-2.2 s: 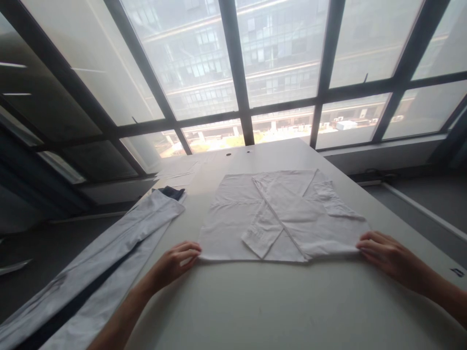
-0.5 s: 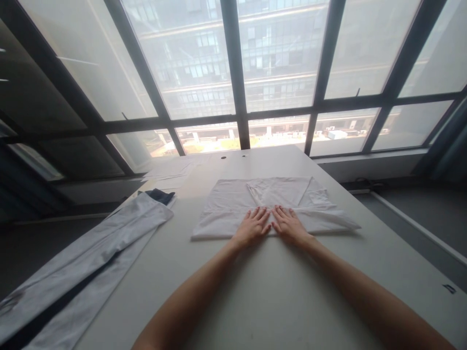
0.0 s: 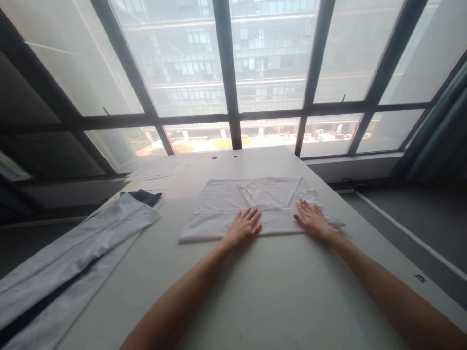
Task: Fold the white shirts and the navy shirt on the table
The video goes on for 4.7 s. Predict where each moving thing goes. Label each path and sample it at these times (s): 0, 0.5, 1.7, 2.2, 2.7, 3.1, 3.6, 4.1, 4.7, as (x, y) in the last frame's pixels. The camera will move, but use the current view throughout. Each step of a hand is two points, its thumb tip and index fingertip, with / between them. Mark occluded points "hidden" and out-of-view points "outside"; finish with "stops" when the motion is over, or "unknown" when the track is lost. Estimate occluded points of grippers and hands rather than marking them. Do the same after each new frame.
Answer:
white shirt: (260, 207) (260, 207) (260, 207) (260, 207) (260, 207) (260, 207) (259, 208) (261, 215) (260, 220)
left hand: (260, 226)/(261, 213) (260, 226)/(261, 213) (205, 226)/(201, 214) (208, 226)/(205, 214) (235, 253)/(240, 230) (233, 249)/(239, 230) (229, 240)/(233, 228) (233, 246)/(235, 241) (239, 254)/(246, 240)
right hand: (293, 216)/(294, 204) (311, 207)/(310, 193) (289, 226)/(283, 213) (290, 226)/(284, 213) (285, 234)/(276, 221) (288, 228)/(280, 220) (290, 226)/(285, 225) (289, 226)/(297, 236) (284, 238)/(279, 238)

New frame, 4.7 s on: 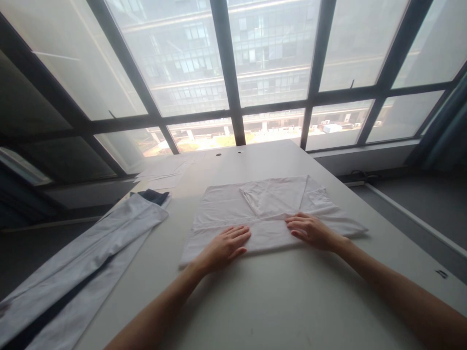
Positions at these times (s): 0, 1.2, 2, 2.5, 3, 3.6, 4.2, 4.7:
white shirt: (267, 215) (267, 223) (268, 228) (270, 228) (268, 226) (269, 230) stops
left hand: (247, 249)/(254, 235) (252, 257)/(261, 238) (208, 195)/(210, 192) (210, 191)/(210, 191) (202, 192)/(200, 193) (200, 231)/(201, 233) (202, 234)/(204, 236) (258, 208)/(262, 199)
right hand: (292, 232)/(287, 232) (291, 231)/(282, 220) (300, 182)/(296, 179) (300, 180)/(297, 181) (309, 180)/(307, 181) (322, 201)/(318, 204) (325, 202)/(320, 205) (269, 198)/(266, 191)

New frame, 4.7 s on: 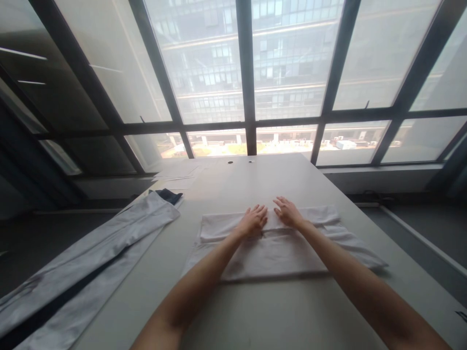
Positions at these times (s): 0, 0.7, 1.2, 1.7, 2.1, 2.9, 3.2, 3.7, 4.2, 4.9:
left hand: (265, 218)/(269, 210) (268, 221)/(268, 211) (223, 222)/(222, 212) stops
right hand: (276, 209)/(273, 202) (306, 211)/(308, 204) stops

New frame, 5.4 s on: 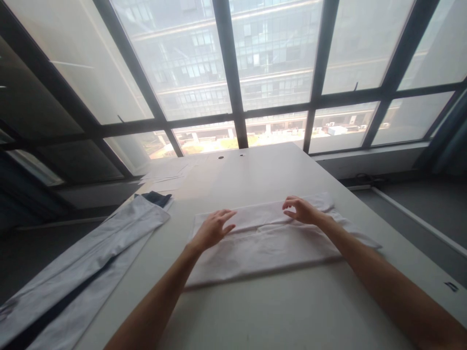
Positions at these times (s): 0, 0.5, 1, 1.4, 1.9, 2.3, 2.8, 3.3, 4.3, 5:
white shirt: (271, 236) (272, 235) (271, 235) (265, 237) (265, 237) (265, 237) (265, 237) (265, 237) (262, 236) (244, 240)
left hand: (234, 225)/(238, 213) (246, 230)/(249, 233) (246, 230)/(249, 230) (254, 237)/(255, 222) (300, 220)/(296, 206) (301, 222)/(299, 212) (301, 222)/(299, 212) (310, 232)/(302, 213) (312, 233)/(308, 216) (280, 195)/(281, 200)
right hand: (286, 212)/(284, 213) (286, 220)/(287, 224) (281, 212)/(281, 217) (292, 205)/(293, 197) (293, 205)/(294, 196) (309, 188)/(297, 188) (350, 185)/(341, 183) (342, 207)/(344, 210) (333, 209)/(334, 208) (288, 223)/(286, 222)

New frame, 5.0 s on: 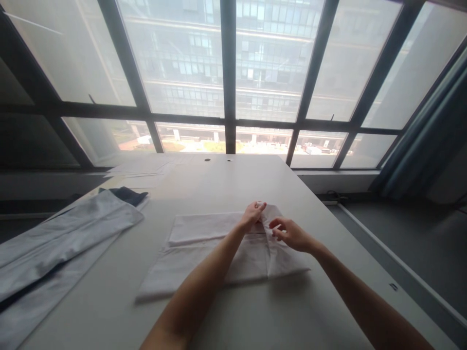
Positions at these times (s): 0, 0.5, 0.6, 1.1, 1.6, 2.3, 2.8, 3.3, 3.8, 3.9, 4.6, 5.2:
right hand: (273, 231)/(270, 229) (280, 266)/(269, 244) (277, 264)/(268, 243) (285, 211)/(280, 204) (286, 208)/(282, 202) (271, 218)/(270, 209) (286, 209)/(283, 201) (284, 212)/(284, 206) (278, 242)/(276, 228) (279, 242)/(277, 227) (299, 227)/(298, 216) (278, 240)/(277, 227)

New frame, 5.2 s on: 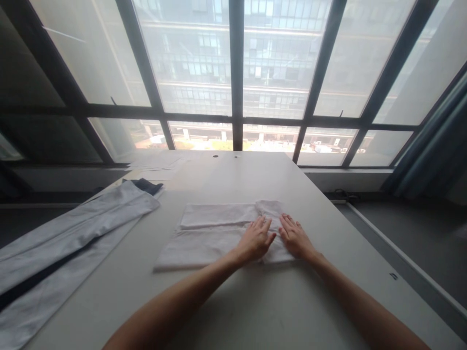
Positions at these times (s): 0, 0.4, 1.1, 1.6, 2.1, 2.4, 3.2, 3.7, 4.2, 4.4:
left hand: (275, 233)/(271, 219) (263, 201)/(260, 196) (280, 212)/(276, 203) (276, 213)/(273, 203) (276, 213)/(271, 203) (270, 209)/(269, 201) (216, 219)/(215, 210) (176, 226)/(178, 220) (176, 230)/(165, 243) (176, 229)/(168, 241)
right hand: (281, 228)/(280, 217) (280, 228)/(279, 217) (280, 228)/(279, 216) (297, 196)/(282, 194) (285, 202)/(281, 197) (275, 224)/(273, 213) stops

